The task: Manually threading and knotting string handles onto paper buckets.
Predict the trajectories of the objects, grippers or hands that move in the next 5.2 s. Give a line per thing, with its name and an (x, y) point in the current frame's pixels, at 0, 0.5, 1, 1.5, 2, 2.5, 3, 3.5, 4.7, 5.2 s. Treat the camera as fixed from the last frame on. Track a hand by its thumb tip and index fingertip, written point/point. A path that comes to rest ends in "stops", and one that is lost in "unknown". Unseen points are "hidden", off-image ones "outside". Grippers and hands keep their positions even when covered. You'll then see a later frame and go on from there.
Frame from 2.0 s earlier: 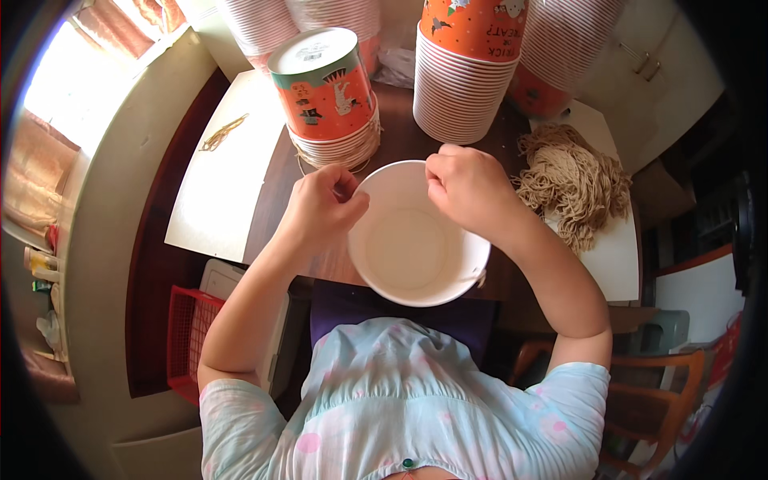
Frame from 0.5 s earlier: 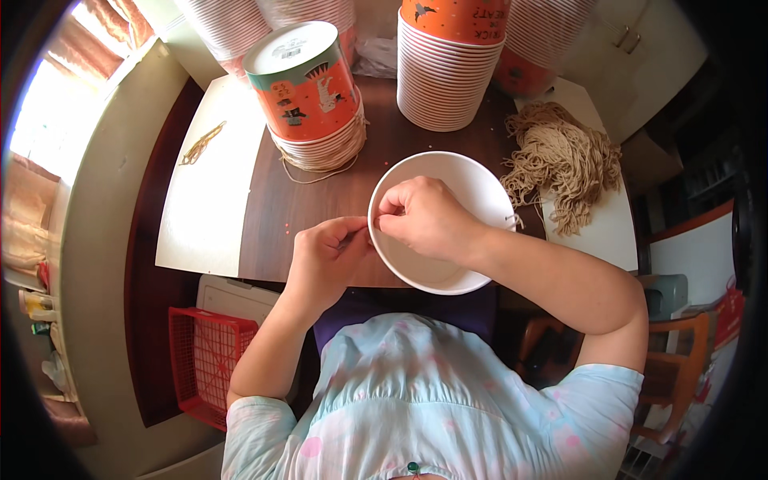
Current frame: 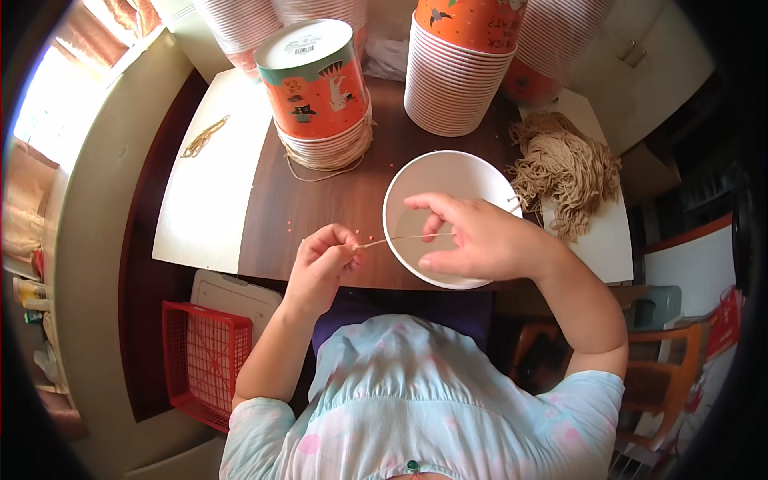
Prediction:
orange Halloween paper bucket: (452, 220) (450, 202) (436, 217) (439, 221) (397, 200) (353, 198) (350, 198) (368, 198) (348, 191) (337, 192)
beige twine string: (410, 236) (497, 183) (418, 228) (438, 217) (384, 249) (343, 205) (348, 204) (366, 200) (333, 198) (326, 204)
left hand: (351, 245)/(355, 248) (392, 246)/(404, 240) (393, 258)/(400, 257) (385, 280)/(387, 274) (382, 277)/(381, 269) (369, 279)/(365, 272) (364, 280)/(361, 271) (362, 281)/(364, 273) (345, 273)/(351, 275) (344, 279)/(348, 277)
right hand: (426, 267)/(414, 203) (452, 275)/(458, 256) (444, 247)/(447, 231) (410, 301)/(410, 292) (410, 283)/(408, 270) (388, 271)/(373, 265) (389, 264)/(371, 261) (381, 272)/(365, 265) (381, 274)/(383, 260) (379, 269)/(374, 256)

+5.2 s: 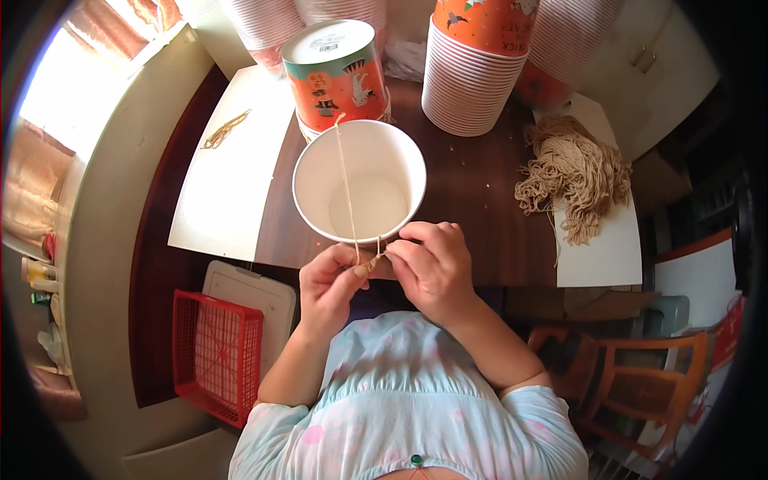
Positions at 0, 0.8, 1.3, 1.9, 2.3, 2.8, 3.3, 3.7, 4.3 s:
orange Halloween paper bucket: (359, 181) (370, 187) (383, 212) (320, 25) (331, 79) (338, 72) stops
beige twine string: (348, 192) (351, 173) (380, 211) hidden hidden hidden hidden hidden hidden
orange Halloween paper bucket: (485, 24) (485, 24) (485, 24) (485, 24) (485, 24) outside (574, 27) (437, 191) (428, 214)
left hand: (361, 265)/(365, 263) (325, 235)/(335, 246) (320, 298)/(329, 281) (310, 63)/(249, 18) (335, 115)/(280, 76) (492, 65)/(425, 7) (442, 32)/(437, 28) (370, 176)/(379, 163) (379, 176)/(378, 175)
right hand: (396, 257)/(392, 243) (386, 262)/(391, 252) (388, 156)/(384, 146) (365, 29)/outside (403, 64)/(415, 37) outside (658, 84)/(633, 66) (487, 242)/(482, 224) (544, 167)/(546, 164)

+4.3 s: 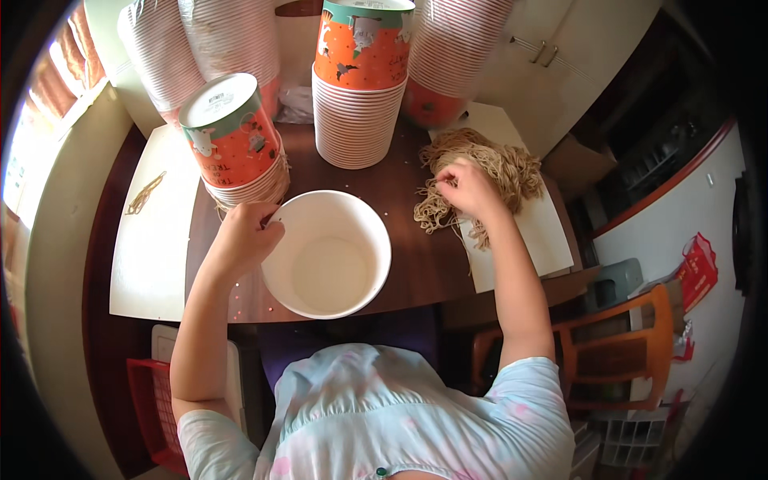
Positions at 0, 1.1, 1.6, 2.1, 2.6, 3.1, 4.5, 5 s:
orange Halloween paper bucket: (325, 254) (327, 254) (327, 254) (327, 254) (341, 252) (347, 255) (355, 255) (331, 222)
beige twine string: hidden (415, 263) (425, 274) (283, 244) (388, 209) (304, 229) (315, 270) (313, 262)
left hand: (276, 227)/(277, 225) (405, 322)/(409, 304) (373, 353)/(381, 340) (250, 240)/(251, 242) (285, 224)/(294, 218) (290, 233)/(297, 224) (260, 282)/(265, 283) (307, 288)/(315, 271)
right hand: (440, 184)/(443, 180) (414, 301)/(406, 301) (389, 363)/(375, 314) (300, 243)/(293, 231) (307, 223)/(311, 224) (313, 229)/(320, 232) (351, 329)/(360, 280) (343, 290)/(331, 274)

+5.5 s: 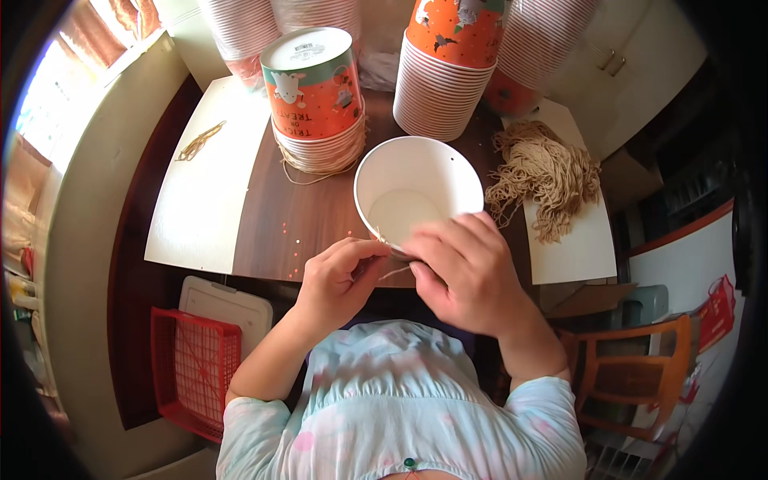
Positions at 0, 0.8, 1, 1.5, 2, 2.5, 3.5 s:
orange Halloween paper bucket: (418, 197) (411, 198) (370, 185) (361, 187) stops
beige twine string: (394, 271) (384, 257) (458, 249) (457, 248) (454, 249) (454, 248) (378, 281)
left hand: (377, 261)/(383, 249) (378, 274)/(368, 262) (373, 262)/(360, 258) (362, 269)/(358, 264) (366, 269)/(363, 259) (371, 263)/(365, 260) (360, 263)/(349, 252)
right hand: (421, 270)/(413, 251) (398, 273)/(397, 257) (385, 259)/(379, 247) (384, 250)/(366, 249) (384, 251)/(365, 247) (382, 253)/(366, 248) (394, 241)/(406, 245)

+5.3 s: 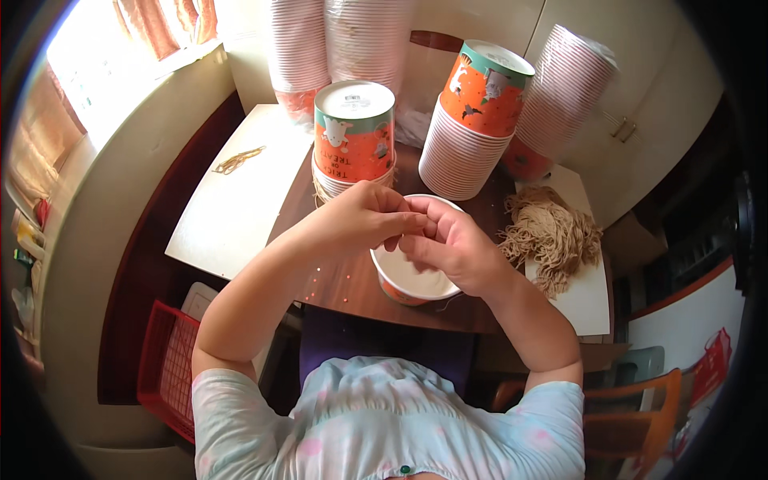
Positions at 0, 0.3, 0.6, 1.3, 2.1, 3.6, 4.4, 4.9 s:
orange Halloween paper bucket: (418, 258) (418, 258) (418, 258) (418, 258) (425, 273) (437, 268) stops
beige twine string: hidden (413, 238) (401, 229) (441, 300) (418, 298) (386, 268) (393, 266) (397, 256)
left hand: (414, 223)/(409, 236) (407, 239)/(405, 256) (404, 229)/(399, 246) (372, 247)/(384, 232) (353, 263)/(362, 254) (373, 272)/(377, 261) (375, 273)/(380, 257) (382, 269)/(387, 252)
right hand: (417, 242)/(407, 203) (423, 235)/(418, 233) (406, 236)/(396, 227) (407, 260)/(408, 260) (383, 260)/(388, 263) (385, 268)/(382, 268) (396, 264)/(394, 268) (405, 254)/(404, 256)

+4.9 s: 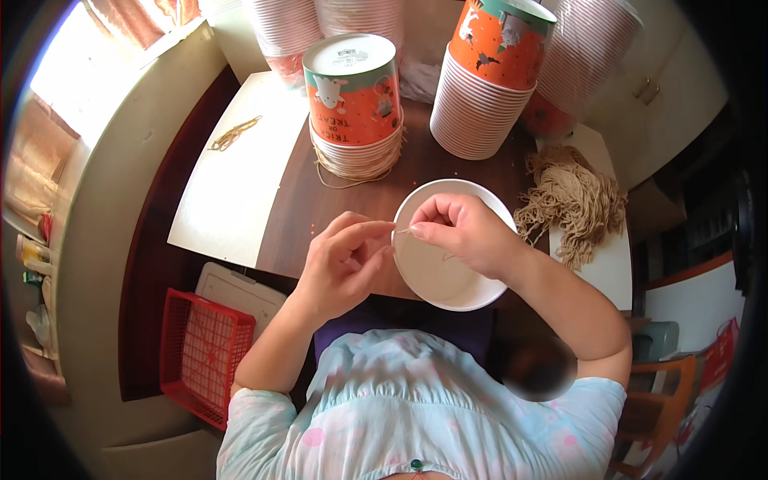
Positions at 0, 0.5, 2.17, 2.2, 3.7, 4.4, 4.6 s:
orange Halloween paper bucket: (455, 245) (455, 245) (454, 245) (454, 245) (432, 225) (430, 241) (433, 245)
beige twine string: (406, 232) (415, 244) (395, 240) (395, 241) (392, 256) (449, 243) (450, 247)
left hand: (388, 248)/(393, 228) (397, 249)/(400, 249) (378, 248)/(382, 237) (378, 248)/(383, 237) (395, 270)/(401, 266) (383, 293)/(387, 291) (388, 303)/(389, 297)
right hand: (414, 229)/(414, 230) (414, 249)/(414, 244) (406, 240)/(407, 240) (406, 240)/(407, 239) (414, 225)/(422, 206) (417, 314)/(417, 309) (420, 311)/(421, 306)

